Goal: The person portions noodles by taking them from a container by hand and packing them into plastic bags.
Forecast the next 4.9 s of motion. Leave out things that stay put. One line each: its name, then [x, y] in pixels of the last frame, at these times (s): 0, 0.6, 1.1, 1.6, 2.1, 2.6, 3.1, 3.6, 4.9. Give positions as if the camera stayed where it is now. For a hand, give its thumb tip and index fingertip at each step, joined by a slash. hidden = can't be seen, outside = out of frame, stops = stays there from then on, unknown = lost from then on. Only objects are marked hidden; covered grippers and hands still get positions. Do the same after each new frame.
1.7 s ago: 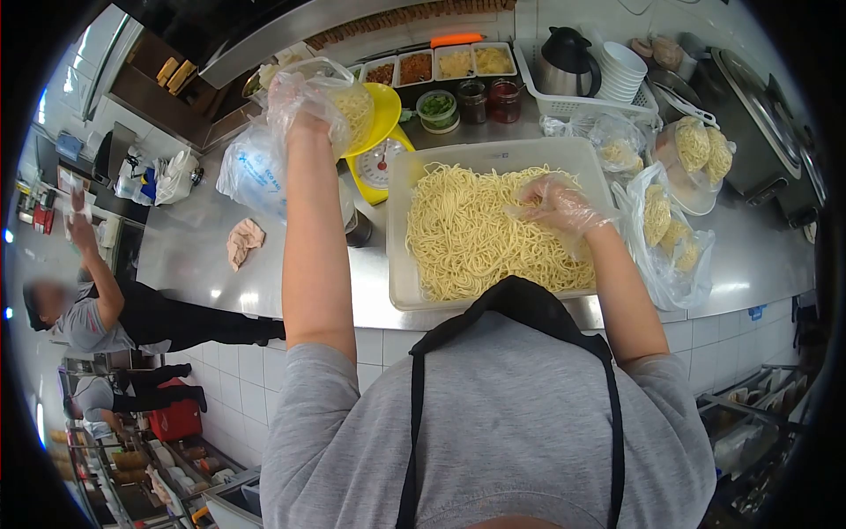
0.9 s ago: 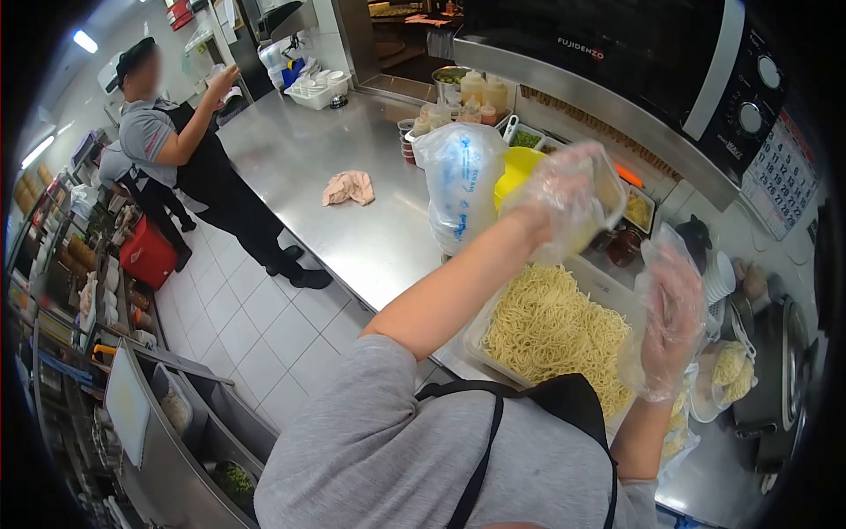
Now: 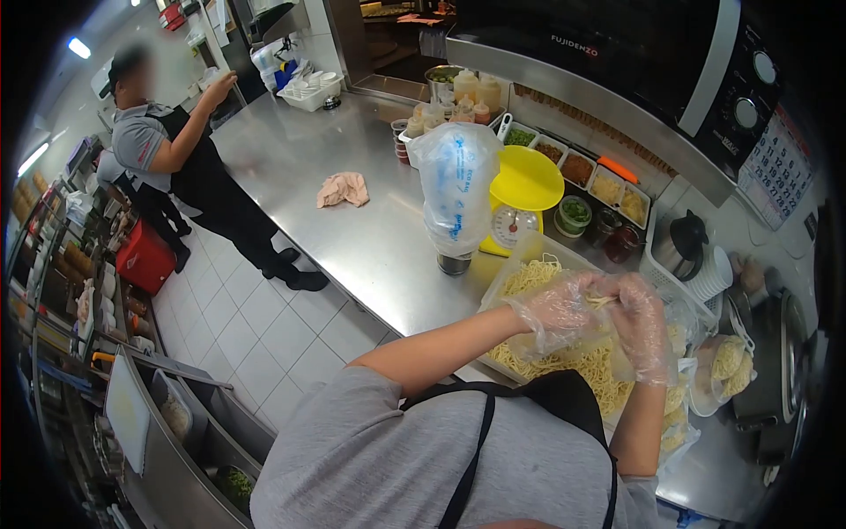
clear plastic bag of noodles: [571, 331] [571, 315] [582, 310] [543, 169] [543, 169] [544, 168] [566, 209] [583, 323] [576, 337]
left hand: [592, 321]/[607, 283] [575, 308]/[589, 284] [586, 280]/[599, 259] [536, 112]/[539, 119] [540, 132]/[522, 113] [543, 135]/[517, 110] [568, 164]/[573, 136] [592, 308]/[611, 264] [594, 326]/[594, 324]
right hand: [613, 306]/[612, 295] [741, 297]/[753, 281] [595, 362]/[604, 334] [594, 360]/[606, 334] [593, 359]/[603, 334] [594, 359]/[604, 333] [622, 341]/[636, 313] [597, 307]/[599, 312] [785, 319]/[791, 306]

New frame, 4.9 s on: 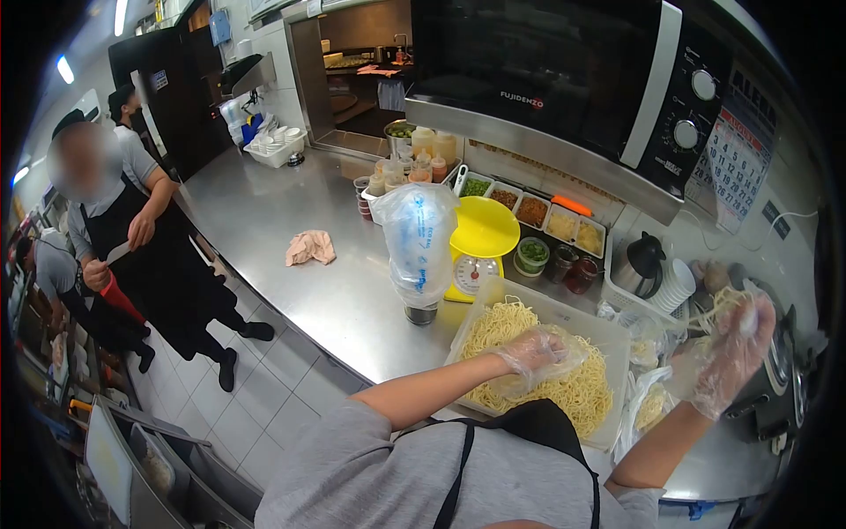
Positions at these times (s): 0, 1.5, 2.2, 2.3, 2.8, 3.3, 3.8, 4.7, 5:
clear plastic bag of noodles: [545, 368] [559, 371] [548, 368] [550, 374] [554, 378] [536, 393] [549, 381] [567, 371] [557, 368]
left hand: [560, 355]/[561, 354] [573, 345]/[582, 299] [551, 363]/[565, 347] [554, 369]/[567, 355] [569, 356]/[590, 334] [540, 392]/[585, 345] [573, 368]/[585, 350] [584, 352]/[592, 341] [577, 342]/[580, 337]
right hand: [741, 310]/[746, 296] [558, 351]/[565, 325] [572, 350]/[572, 333] [570, 352]/[572, 340] [553, 381]/[558, 354] [581, 346]/[568, 331] [572, 339]/[568, 323] [612, 302]/[596, 303] [596, 307]/[580, 312]

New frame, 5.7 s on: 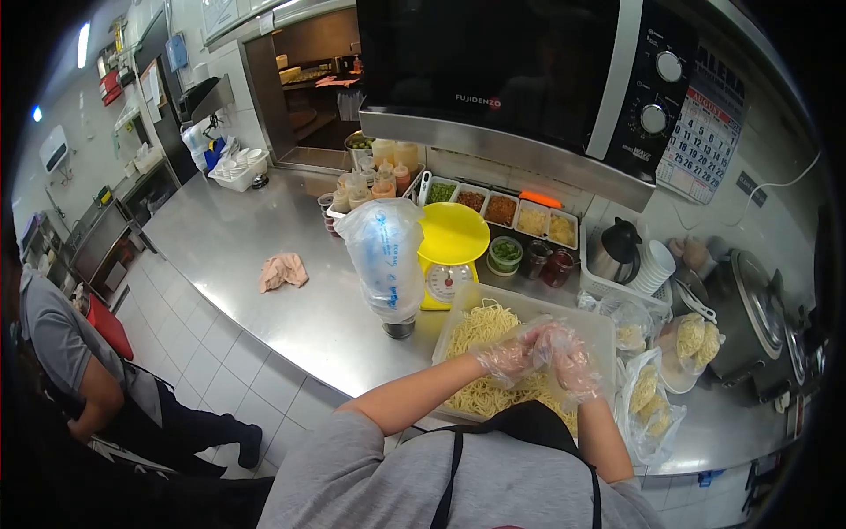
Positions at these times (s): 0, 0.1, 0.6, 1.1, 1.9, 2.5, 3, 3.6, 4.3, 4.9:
clear plastic bag of noodles: [535, 370] [535, 372] [550, 361] [540, 360] [553, 370] [557, 366] [554, 368] [558, 356] [557, 365] [560, 341]
left hand: [546, 359]/[560, 327] [545, 355]/[559, 328] [549, 362]/[567, 347] [537, 348]/[547, 336] [554, 369]/[561, 362] [560, 371]/[568, 356] [554, 349]/[556, 341] [563, 335]/[558, 327] [561, 357]/[561, 348] [549, 324]/[555, 336]
right hand: [550, 340]/[538, 342] [550, 341]/[539, 342] [565, 309]/[551, 315] [575, 331]/[562, 312] [581, 306]/[566, 321] [572, 342]/[557, 330] [577, 336]/[570, 319] [580, 334]/[581, 324] [590, 318]/[582, 305] [551, 349]/[579, 321]

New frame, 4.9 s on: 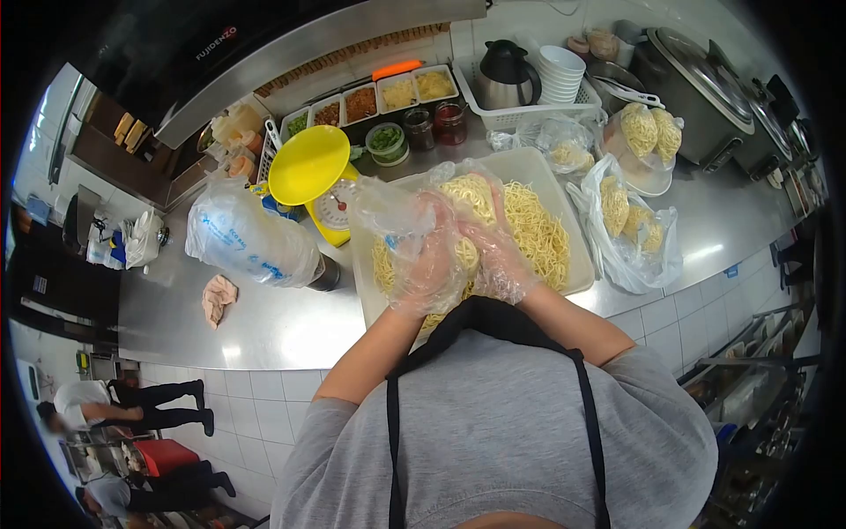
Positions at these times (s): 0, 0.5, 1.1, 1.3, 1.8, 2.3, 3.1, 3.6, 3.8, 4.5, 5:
clear plastic bag of noodles: [460, 212] [464, 234] [449, 214] [454, 211] [467, 203] [465, 210] [459, 194] [477, 208] [507, 271] [479, 179] [485, 237]
left hand: [426, 202]/[451, 208] [468, 208]/[473, 188] [435, 207]/[416, 180] [438, 206]/[432, 185] [466, 195]/[463, 165] [450, 180]/[441, 157] [465, 164]/[466, 139] [460, 213]/[466, 195] [491, 246]/[490, 226] [447, 170]/[445, 177] [476, 224]/[465, 224]
right hand: [453, 227]/[477, 173] [434, 220]/[426, 185] [453, 214]/[454, 185] [457, 202]/[456, 185] [454, 205]/[458, 150] [499, 184]/[494, 151] [477, 188]/[464, 137] [535, 210]/[533, 203] [546, 198]/[524, 186] [458, 212]/[457, 208] [487, 207]/[478, 200]

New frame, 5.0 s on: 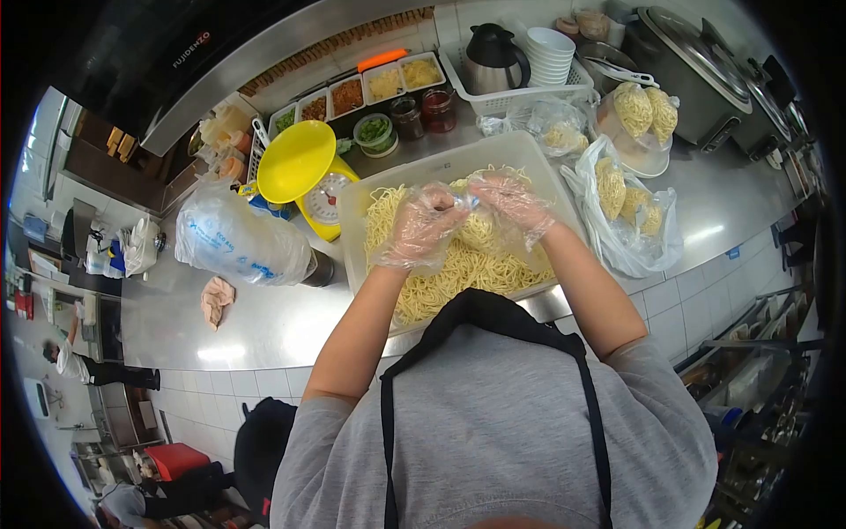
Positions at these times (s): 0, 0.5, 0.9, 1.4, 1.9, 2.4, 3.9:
clear plastic bag of noodles: [476, 225] [464, 247] [459, 250] [456, 242] [462, 247] [469, 246] [463, 271]
left hand: [465, 212]/[455, 212] [452, 229]/[450, 220] [452, 226]/[449, 218] [446, 213]/[440, 212] [455, 221]/[447, 212] [460, 221]/[450, 215] [450, 247]/[442, 219]
right hand: [477, 194]/[468, 187] [467, 218]/[456, 201] [457, 230]/[458, 219] [452, 225]/[460, 217] [456, 218]/[465, 211] [460, 221]/[462, 217] [484, 289]/[455, 243]

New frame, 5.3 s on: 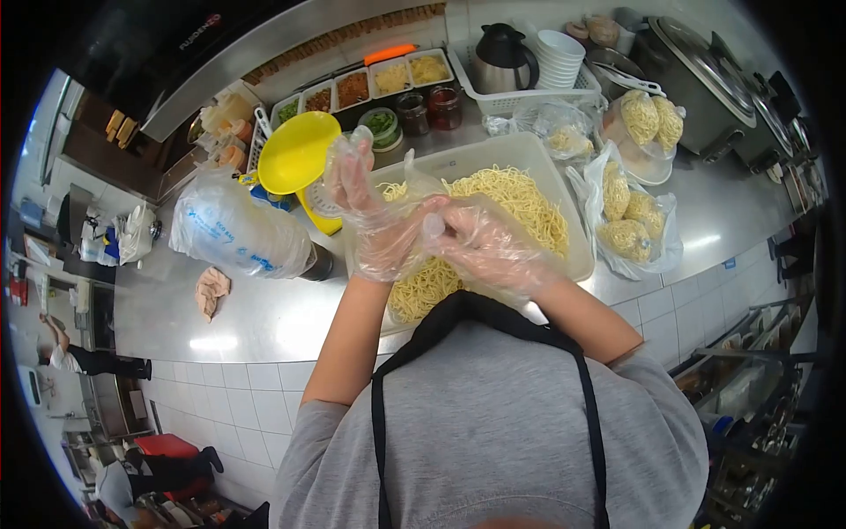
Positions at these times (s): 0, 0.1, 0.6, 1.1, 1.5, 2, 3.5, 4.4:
clear plastic bag with blue print: hidden hidden hidden [150, 206] [447, 175] [424, 204] [389, 188] [426, 233]
handful of yellow noodles: hidden hidden hidden hidden hidden hidden [472, 207] [452, 239]
left hand: [438, 193]/[347, 149] [427, 194]/[330, 154] [270, 174]/[160, 180] [107, 229]/[108, 226] [434, 260]/[449, 241] [421, 230]/[415, 205] [366, 213]/[354, 172] [447, 244]/[454, 196]
right hand: [436, 249]/[438, 234] [422, 242]/[423, 235] [427, 243]/[443, 240] [459, 225]/[467, 224] [536, 130]/[469, 150] [461, 202]/[460, 186] [490, 224]/[464, 182] [466, 244]/[449, 226]

